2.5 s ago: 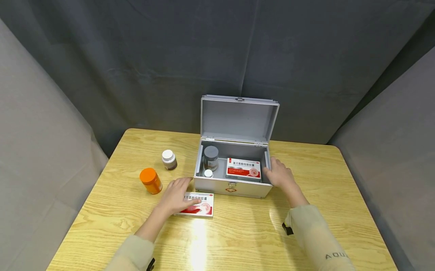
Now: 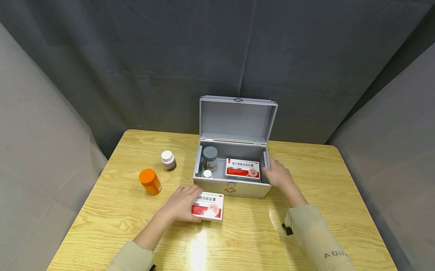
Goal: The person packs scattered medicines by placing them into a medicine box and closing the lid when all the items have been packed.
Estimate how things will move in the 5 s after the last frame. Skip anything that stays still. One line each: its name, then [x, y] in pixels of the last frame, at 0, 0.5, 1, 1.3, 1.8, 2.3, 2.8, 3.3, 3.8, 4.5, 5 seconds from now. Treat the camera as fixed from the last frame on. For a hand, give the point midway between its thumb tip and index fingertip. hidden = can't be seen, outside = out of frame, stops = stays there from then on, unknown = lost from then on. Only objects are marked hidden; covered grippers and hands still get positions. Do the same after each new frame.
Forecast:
red and white medicine carton: [203, 205] [212, 200] [218, 181] [220, 171] [222, 162] [229, 161] [236, 162] [239, 163] [243, 165] stops
left hand: [209, 203] [217, 198] [223, 179] [224, 171] [227, 161] [234, 160] [241, 160] [244, 161] [248, 165] stops

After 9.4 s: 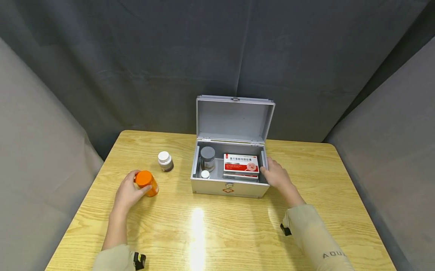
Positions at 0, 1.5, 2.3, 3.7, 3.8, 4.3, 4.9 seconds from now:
orange pill bottle: [147, 184] [191, 153] [217, 161] [218, 170] stops
left hand: [153, 178] [198, 149] [225, 157] [225, 170] [225, 170] [224, 170] [221, 156]

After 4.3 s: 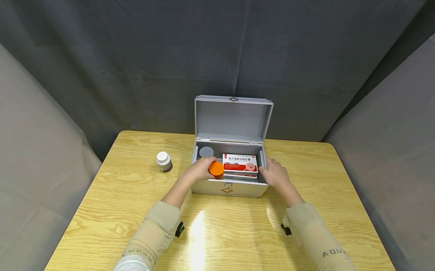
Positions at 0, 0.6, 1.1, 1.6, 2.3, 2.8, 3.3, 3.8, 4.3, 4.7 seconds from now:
dark pill bottle with white cap: [164, 162] [164, 162] [164, 161] [165, 161] [164, 161] [164, 162] [168, 154] [178, 146] [192, 145] [203, 144]
left hand: [223, 170] [220, 156] [191, 146] [175, 153] [171, 157] [171, 158] [176, 150] [186, 144] [199, 142] [212, 141]

